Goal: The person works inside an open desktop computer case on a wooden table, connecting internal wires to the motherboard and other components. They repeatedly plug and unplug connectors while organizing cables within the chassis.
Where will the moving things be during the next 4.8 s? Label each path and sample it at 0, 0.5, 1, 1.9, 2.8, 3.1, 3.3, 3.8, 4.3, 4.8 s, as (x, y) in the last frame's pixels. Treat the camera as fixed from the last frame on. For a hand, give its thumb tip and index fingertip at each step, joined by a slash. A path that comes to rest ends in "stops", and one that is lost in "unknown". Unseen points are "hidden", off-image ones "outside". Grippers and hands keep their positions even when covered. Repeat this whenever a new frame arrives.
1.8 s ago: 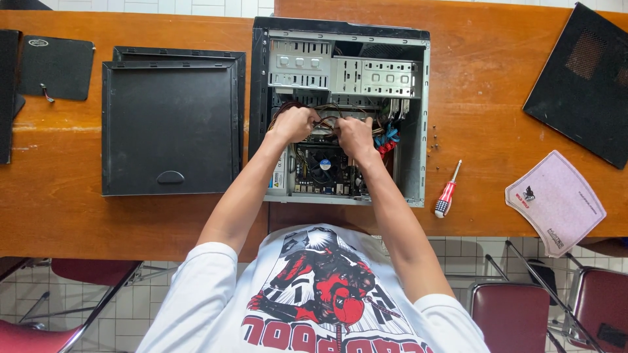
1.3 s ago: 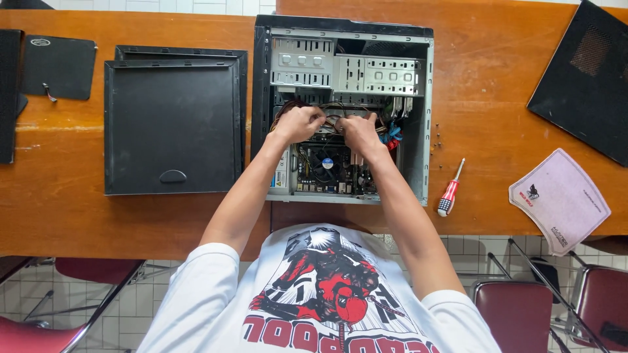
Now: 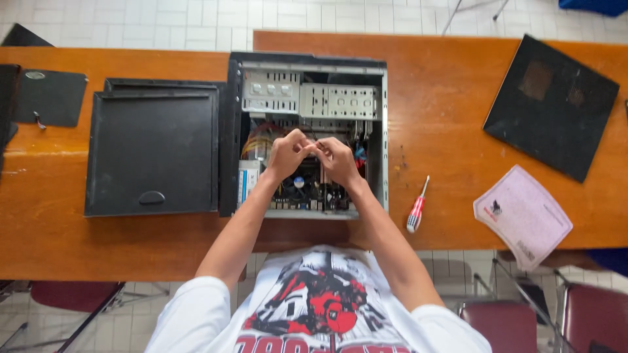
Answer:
thin wire with small black connector: (314, 145) (317, 145) (320, 144) (319, 139) (341, 134) (342, 132) (342, 130) (344, 139) (351, 148) (351, 150)
left hand: (316, 145)/(306, 146) (315, 146)/(315, 138) (316, 147)/(318, 140) (319, 140)/(317, 131) (338, 135)/(342, 132) (338, 135)/(341, 133) (334, 133)/(340, 131) (341, 143)/(343, 135) (350, 153)/(351, 152) (346, 155)/(346, 154)
right hand: (312, 146)/(314, 145) (317, 152)/(317, 152) (322, 148)/(319, 145) (324, 143)/(324, 137) (343, 133)/(342, 131) (363, 125)/(363, 119) (359, 150)/(358, 150) (353, 172)/(349, 169) (357, 168)/(358, 171) (355, 165)/(356, 164)

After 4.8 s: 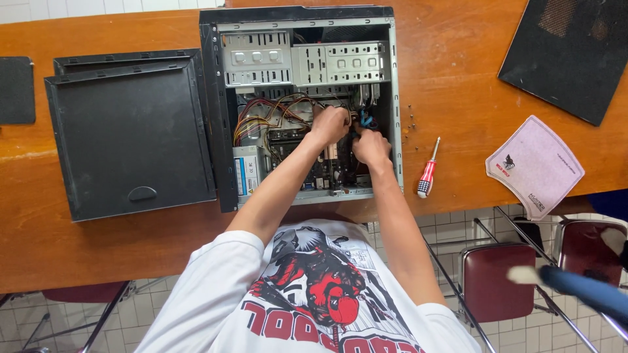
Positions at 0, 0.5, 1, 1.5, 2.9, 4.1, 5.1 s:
left hand: (346, 126)/(346, 125) (342, 124)/(341, 125) (343, 127)/(341, 125) (342, 125)/(340, 126) (333, 119)/(329, 103) (337, 115)/(334, 109) (336, 116)/(333, 110)
right hand: (357, 138)/(357, 135) (351, 139)/(353, 137) (351, 139)/(350, 130) (350, 140)/(349, 130) (350, 140)/(348, 139) stops

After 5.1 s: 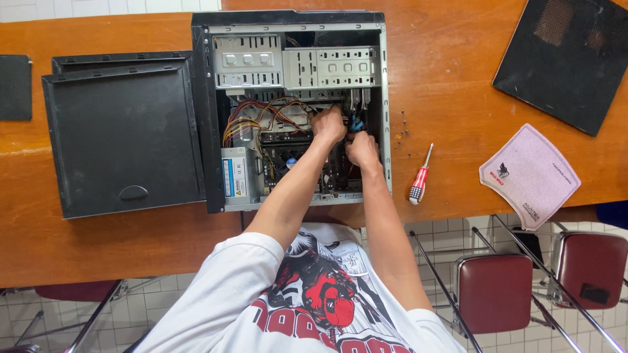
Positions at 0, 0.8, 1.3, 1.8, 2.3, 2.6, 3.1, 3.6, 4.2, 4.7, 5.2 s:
left hand: (337, 121)/(336, 115) (342, 126)/(337, 118) (343, 128)/(340, 121) (338, 123)/(338, 125) (339, 122)/(340, 123) (344, 128)/(343, 123) (314, 140)/(317, 122) (266, 156)/(270, 146) stops
right hand: (349, 142)/(346, 141) (351, 144)/(347, 146) (355, 142)/(346, 139) (376, 158)/(370, 150) (378, 155)/(373, 149) (383, 156)/(377, 151) (397, 162)/(390, 157) (387, 165)/(384, 161) (307, 137)/(314, 126) (340, 125)/(343, 117) (336, 112)/(339, 110)

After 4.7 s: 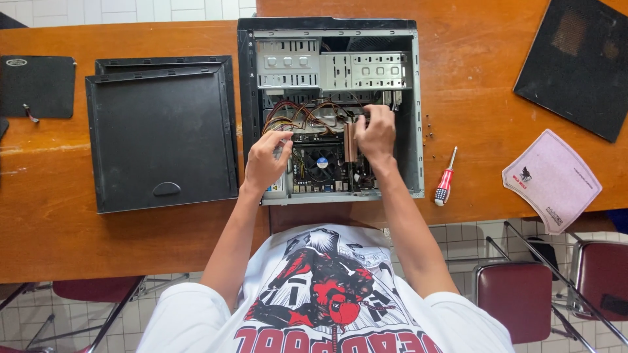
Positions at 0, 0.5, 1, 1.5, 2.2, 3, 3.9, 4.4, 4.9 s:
thin wire with small black connector: hidden hidden (356, 108) (359, 115) (354, 118) (351, 121) (342, 126) (361, 118) (371, 128)
left hand: (291, 143)/(295, 134) (291, 139)/(295, 133) (293, 141)/(298, 136) (294, 142)/(299, 137) (292, 142)/(297, 136) (293, 144)/(297, 138) (333, 131)/(335, 125) (355, 118)/(357, 118) (366, 136)/(365, 129)
right hand: (360, 118)/(363, 110) (353, 109)/(356, 107) (354, 107)/(359, 108) (360, 111)/(360, 111) (356, 117)/(358, 119) (352, 120)/(354, 119) (346, 128)/(345, 125) (364, 117)/(364, 113) (375, 128)/(374, 127)

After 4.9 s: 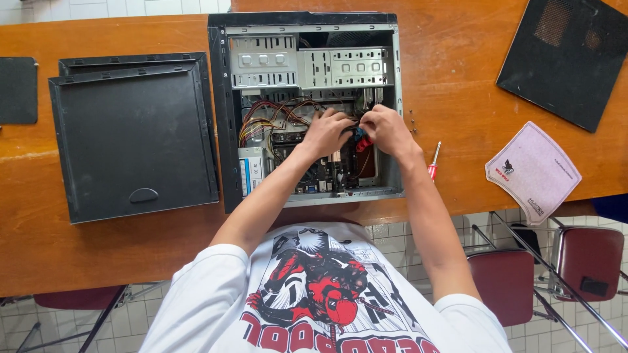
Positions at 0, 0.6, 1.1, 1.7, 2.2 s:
thin wire with small black connector: (357, 124) (356, 120) (358, 120) (357, 119) (356, 111)
left hand: (352, 132)/(351, 125) (346, 128)/(344, 126) (346, 130)/(346, 125) (349, 127)/(353, 121) (347, 112)/(351, 111)

